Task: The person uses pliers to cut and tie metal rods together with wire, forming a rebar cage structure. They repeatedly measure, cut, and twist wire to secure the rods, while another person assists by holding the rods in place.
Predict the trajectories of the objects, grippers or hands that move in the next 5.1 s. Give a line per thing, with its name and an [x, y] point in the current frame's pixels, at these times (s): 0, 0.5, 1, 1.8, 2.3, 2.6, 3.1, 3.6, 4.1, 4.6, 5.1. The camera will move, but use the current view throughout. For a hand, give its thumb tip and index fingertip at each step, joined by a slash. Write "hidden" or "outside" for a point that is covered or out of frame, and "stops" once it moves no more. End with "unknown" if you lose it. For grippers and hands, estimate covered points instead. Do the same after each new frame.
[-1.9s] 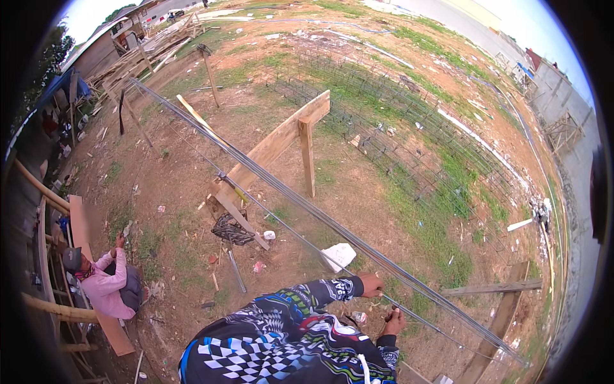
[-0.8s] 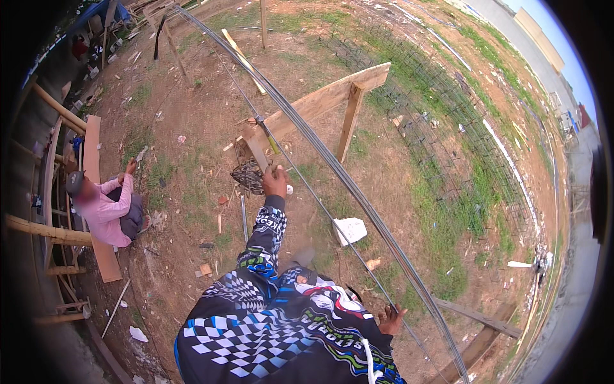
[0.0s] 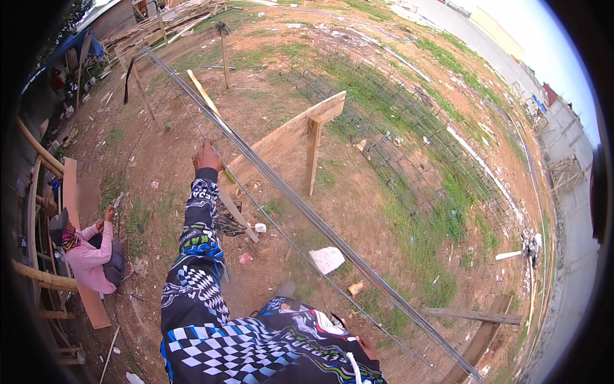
pliers with yellow-green handles: [221, 166] [369, 280] [366, 365] [355, 337] [355, 334] [348, 343] [359, 338] [359, 337] [352, 335] [346, 339] [361, 338]
left hand: [214, 154]/[209, 142] [370, 262]/[379, 225] [375, 324]/[373, 317] [380, 323]/[375, 317] stops
right hand: [354, 338]/[352, 337] [365, 313]/[404, 287] [357, 373]/[367, 365] [350, 349]/[369, 339] [350, 344]/[356, 343] [345, 348]/[341, 347] [350, 354]/[374, 349] [354, 351]/[374, 347] [347, 345]/[353, 347] [341, 347]/[336, 346] [353, 354]/[370, 352]

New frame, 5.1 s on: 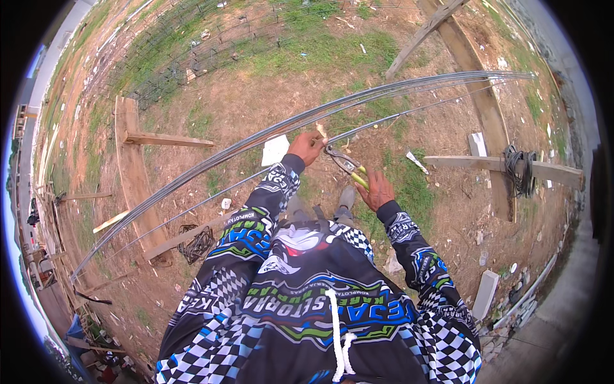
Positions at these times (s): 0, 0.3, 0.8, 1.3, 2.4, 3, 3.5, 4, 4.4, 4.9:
pliers with yellow-green handles: [349, 167] [341, 176] [337, 180] [340, 175] [341, 171] [341, 170] [341, 177] [341, 172] [333, 175] [332, 175]
left hand: [327, 141]/[321, 142] [325, 140]/[318, 142] [321, 141]/[315, 141] [323, 141]/[316, 141] [325, 165]/[313, 157] [347, 154]/[348, 164] [338, 152]/[345, 162] [338, 151]/[345, 156] [333, 159]/[337, 163] [330, 168]/[321, 169]
right hand: [357, 187]/[367, 168] [346, 193]/[353, 183] [349, 198]/[342, 202] [347, 202]/[364, 178] [352, 195]/[349, 196] [346, 201]/[357, 175] [343, 205]/[343, 197] [342, 199]/[342, 190] [340, 201]/[335, 195] [340, 195]/[345, 190]

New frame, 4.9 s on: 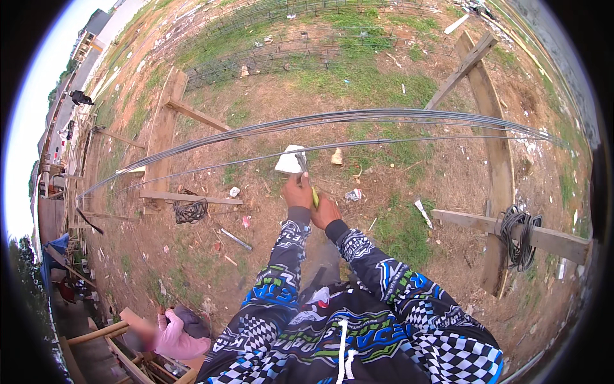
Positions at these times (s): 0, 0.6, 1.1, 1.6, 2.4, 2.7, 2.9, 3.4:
pliers with yellow-green handles: [308, 182] [320, 192] [321, 185] [318, 193] [314, 187] [309, 188] [329, 197] [452, 201]
left hand: [306, 174]/[301, 174] [291, 163]/[295, 171] [281, 162]/[285, 165] [288, 175]/[292, 176] [294, 177]/[295, 176] [283, 168]/[288, 174] [321, 173]/[318, 174] [334, 162]/[332, 162]
right hand: [310, 203]/[319, 202] [335, 217]/[326, 193] [328, 210]/[324, 192] [322, 216]/[322, 197] [315, 200]/[323, 215] [324, 202]/[318, 201] [341, 213]/[341, 208] [457, 191]/[455, 190]

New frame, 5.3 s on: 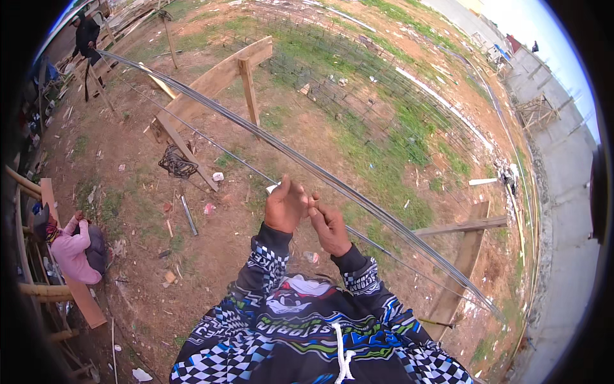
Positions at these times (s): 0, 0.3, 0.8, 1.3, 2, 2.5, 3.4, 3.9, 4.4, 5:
short piece of thin tie wire: [312, 203] [302, 201] [278, 204] [280, 229] [323, 243] [329, 247] [287, 236] [281, 243] [314, 252] [358, 265]
left hand: [283, 178]/[300, 189] [283, 177]/[297, 174] [261, 184]/[267, 180] [257, 202]/[272, 201] [299, 225]/[305, 223] [323, 236]/[327, 236] [248, 228]/[257, 225] [245, 219]/[253, 215] [294, 260]/[296, 258] [321, 239]/[332, 227]
right hand: [312, 211]/[306, 212] [309, 206]/[304, 211] [285, 211]/[279, 209] [293, 239]/[282, 239] [332, 250]/[320, 252] [337, 252]/[334, 257] [301, 229]/[300, 234] [297, 249]/[301, 261] [328, 240]/[328, 250] [363, 258]/[359, 259]

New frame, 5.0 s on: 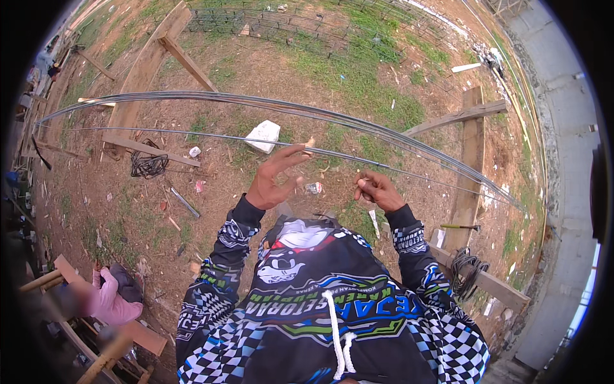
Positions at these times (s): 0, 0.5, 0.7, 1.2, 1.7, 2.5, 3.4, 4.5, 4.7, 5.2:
pliers with yellow-green handles: [460, 227] [460, 227] [460, 227] [460, 227] [460, 227] [460, 227] [501, 234] [353, 193] [350, 193] [343, 191]
short piece of thin tie wire: [356, 190] [349, 195] [347, 196] [342, 198] [316, 170] [333, 159] hidden [348, 169] stops
left hand: [300, 178]/[307, 160] [342, 148]/[332, 151] [349, 157]/[336, 160] [350, 163]/[337, 167] [344, 158]/[332, 161] [336, 152]/[323, 156] [342, 161]/[329, 162] [350, 166]/[339, 167] stops
right hand: [359, 181]/[355, 183] [352, 199]/[353, 195] [349, 202]/[350, 199] [343, 208]/[344, 203] [308, 176]/[306, 179] [378, 192]/[382, 184] [517, 233]/[516, 238] [356, 211]/[360, 181] [354, 211]/[358, 181] [342, 204]/[353, 186]

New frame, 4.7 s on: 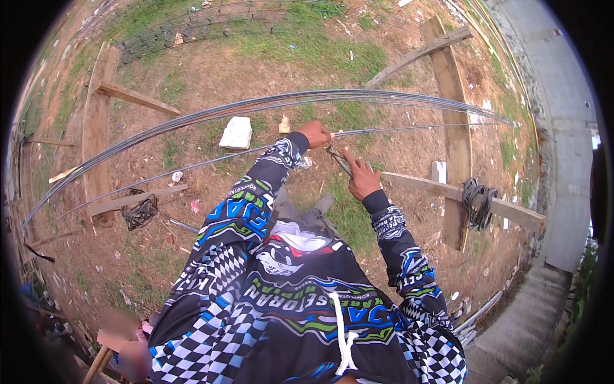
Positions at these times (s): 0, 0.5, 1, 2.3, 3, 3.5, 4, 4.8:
pliers with yellow-green handles: [343, 164] [336, 164] [331, 162] [314, 172] [328, 163] [331, 163] [338, 154] [324, 164]
short piece of thin tie wire: [332, 142] [331, 140] [327, 140] [320, 137] [320, 135] [324, 134] stops
left hand: [334, 138]/[324, 142] [334, 136]/[324, 140] [329, 137]/[320, 139] [321, 136]/[311, 134] [323, 133]/[312, 129] [325, 131]/[318, 129] [323, 128]/[315, 127] [328, 150]/[318, 138]
right hand: [353, 180]/[347, 150] [339, 178]/[343, 156] [332, 166]/[334, 164] [310, 174]/[311, 175] [333, 189]/[335, 167] [331, 181]/[342, 159] [342, 168]/[349, 146] [329, 167]/[320, 175]

